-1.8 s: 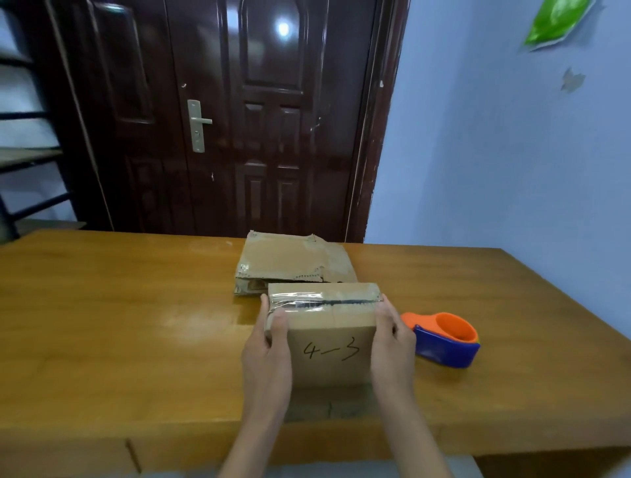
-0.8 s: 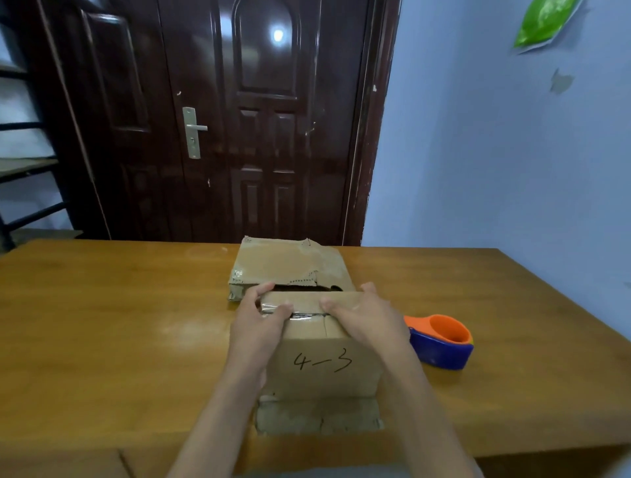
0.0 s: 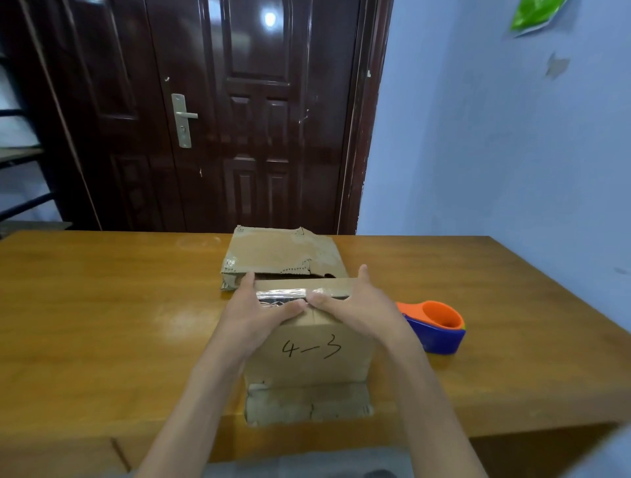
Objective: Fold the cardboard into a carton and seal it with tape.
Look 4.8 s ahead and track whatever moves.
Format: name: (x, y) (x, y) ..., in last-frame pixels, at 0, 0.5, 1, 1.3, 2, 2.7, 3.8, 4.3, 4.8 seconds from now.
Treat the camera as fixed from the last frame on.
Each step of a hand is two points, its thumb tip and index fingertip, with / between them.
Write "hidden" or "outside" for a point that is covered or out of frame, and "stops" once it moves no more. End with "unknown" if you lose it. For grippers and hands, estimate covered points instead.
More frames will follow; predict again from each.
cardboard carton marked 4-3: (309, 340) (307, 340) (308, 340) (314, 341) (310, 321) (318, 321) (315, 326) stops
orange and blue tape dispenser: (432, 326) (432, 326) (432, 326) (432, 326) (432, 326) (418, 322) (373, 302) (368, 311) (365, 324)
left hand: (307, 295)/(266, 267) (267, 302)/(256, 270) (248, 294)/(262, 267) (265, 306)/(261, 280) (318, 351)/(290, 315) (319, 351)/(297, 307) (325, 315)/(325, 289) (325, 300)/(336, 297) (326, 301)/(324, 304)
right hand: (307, 288)/(364, 260) (355, 295)/(357, 268) (372, 300)/(350, 301) (366, 287)/(361, 276) (327, 312)/(320, 285) (398, 330)/(412, 303) (370, 332)/(374, 272) (372, 343)/(373, 279) (365, 347)/(359, 286)

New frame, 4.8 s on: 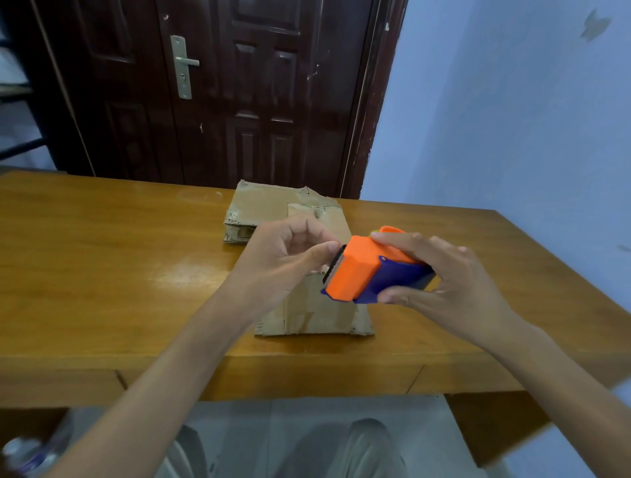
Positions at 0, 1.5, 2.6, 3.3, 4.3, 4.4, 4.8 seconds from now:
orange and blue tape dispenser: (379, 267) (422, 261) (424, 265) (407, 286) (416, 290) (417, 291) (427, 295)
left hand: (338, 246)/(335, 250) (288, 254)/(287, 257) (277, 264)/(278, 270) (283, 280)/(273, 264) (291, 289)/(301, 260) (290, 290)/(301, 260) (292, 296)/(301, 260)
right hand: (375, 292)/(372, 233) (411, 248)/(397, 246) (407, 258)/(401, 257) (393, 268)/(387, 275) (410, 278)/(399, 278) (412, 279)/(401, 279) (415, 279)/(409, 280)

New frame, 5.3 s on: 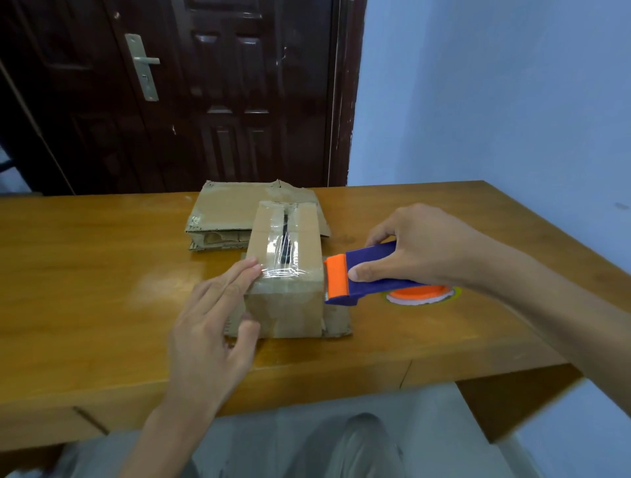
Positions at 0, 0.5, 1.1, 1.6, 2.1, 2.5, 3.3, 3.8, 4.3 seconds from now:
orange and blue tape dispenser: (386, 276) (385, 263) (388, 285) (394, 280) (408, 288) stops
left hand: (245, 314)/(257, 266) (249, 312)/(263, 267) (270, 302)/(266, 268) (266, 298)/(265, 264) (266, 293)/(264, 259) (267, 291)/(263, 259) (271, 239)/(251, 225) (265, 242)/(257, 211) (242, 248)/(261, 229)
right hand: (348, 265)/(366, 257) (338, 254)/(373, 244) (349, 274)/(390, 266) (381, 285)/(391, 260) (325, 292)/(331, 255) (322, 294)/(331, 261) (275, 246)/(295, 234) (314, 239)/(320, 217) (326, 239)/(319, 215)

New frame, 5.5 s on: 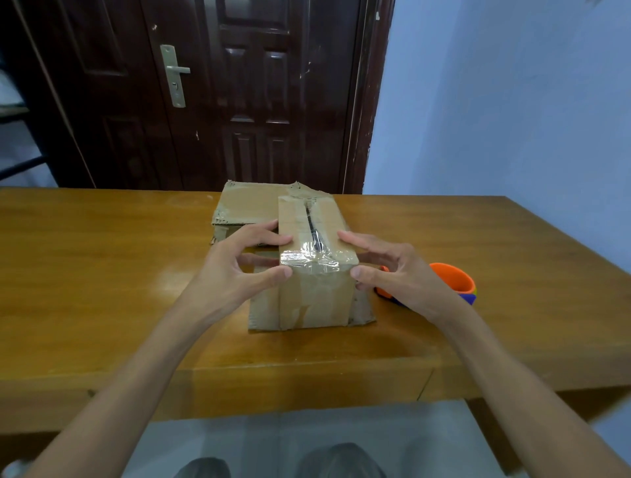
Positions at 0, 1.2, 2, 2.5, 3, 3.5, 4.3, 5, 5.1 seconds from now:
cardboard carton marked 4-3: (317, 266) (316, 264) (316, 261) (316, 262) (288, 276) (299, 287) (265, 279) (272, 281) (272, 281)
orange and blue tape dispenser: (444, 285) (444, 285) (444, 285) (444, 285) (444, 285) (444, 285) (444, 285) (417, 288) (419, 287)
left hand: (289, 270)/(288, 237) (321, 262)/(289, 240) (305, 261)/(290, 234) (275, 250)/(284, 232) (279, 211)/(265, 244) (250, 261)/(254, 248) (221, 256)/(266, 241) (267, 293)/(278, 255) (267, 294)/(276, 253)
right hand: (353, 270)/(341, 233) (339, 258)/(337, 239) (320, 260)/(335, 242) (354, 251)/(336, 239) (290, 296)/(289, 245) (347, 220)/(337, 210) (271, 285)/(270, 257) (406, 305)/(415, 258) (409, 300)/(414, 257)

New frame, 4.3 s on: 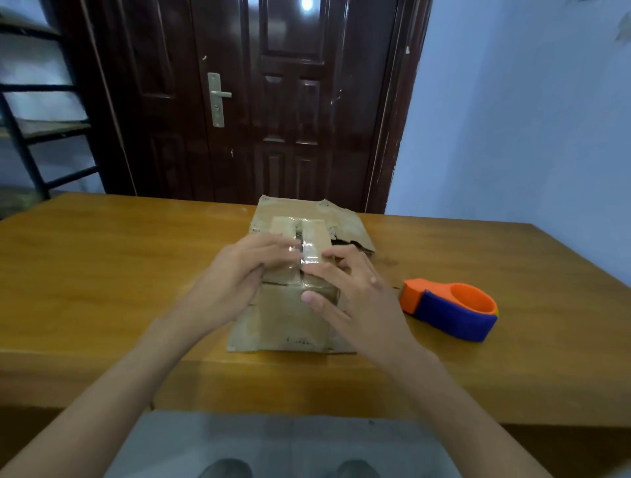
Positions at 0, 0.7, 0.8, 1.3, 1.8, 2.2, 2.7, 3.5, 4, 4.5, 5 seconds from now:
orange and blue tape dispenser: (450, 309) (438, 305) (441, 304) (436, 277) (383, 295) (366, 309) (349, 302) (378, 241) (389, 242) (397, 243) (399, 263)
left hand: (261, 262)/(302, 250) (302, 296)/(312, 264) (303, 297)/(311, 261) (303, 299)/(304, 264) (331, 295)/(337, 261) (312, 289)/(316, 278) (303, 280)/(301, 271) (264, 259)/(263, 257) (235, 244)/(235, 238) (248, 253)/(237, 240) (254, 269)/(242, 258)
right hand: (307, 288)/(305, 265) (427, 320)/(438, 277) (430, 317)/(437, 276) (435, 293)/(435, 247) (391, 324)/(378, 259) (380, 334)/(363, 261) (360, 329)/(342, 264) (390, 265)/(361, 235) unknown

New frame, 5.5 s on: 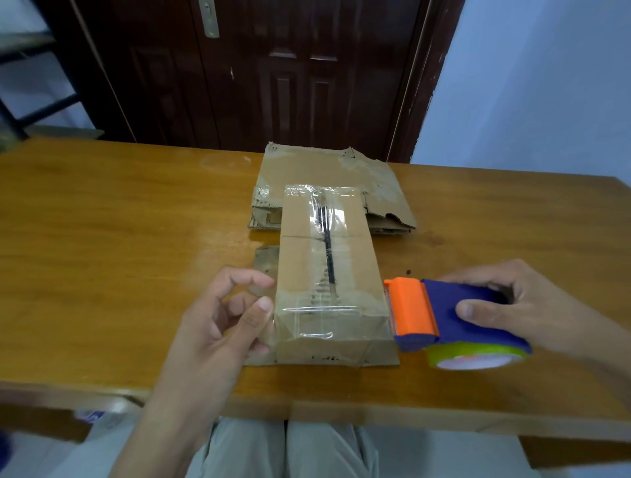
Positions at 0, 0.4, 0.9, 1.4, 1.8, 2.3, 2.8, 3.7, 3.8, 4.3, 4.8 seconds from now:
cardboard carton marked 4-3: (328, 284) (328, 279) (338, 282) (346, 280) (346, 282) (344, 282) (342, 283) (340, 307) (339, 306) (348, 312) (329, 299)
orange and blue tape dispenser: (455, 320) (442, 324) (444, 326) (474, 326) (492, 334) (491, 326) (482, 322) (451, 300) (475, 305) (515, 350) (515, 350)
left hand: (273, 305)/(277, 293) (265, 292)/(280, 275) (291, 272)/(324, 232) (315, 288)/(343, 267) (325, 284)/(340, 268) (324, 289)/(343, 267) (333, 294)/(342, 266) (328, 294)/(353, 276) (327, 292)/(353, 275) (318, 305)/(348, 253) (267, 316)/(281, 254)
right hand: (459, 303)/(426, 292) (458, 299)/(413, 290) (451, 298)/(411, 293) (473, 307)/(443, 292) (488, 320)/(464, 298) (486, 317)/(453, 288) (434, 299)/(430, 285) (423, 297)/(449, 271) (446, 311)/(462, 280) (396, 342)/(401, 276) (423, 316)/(378, 278)

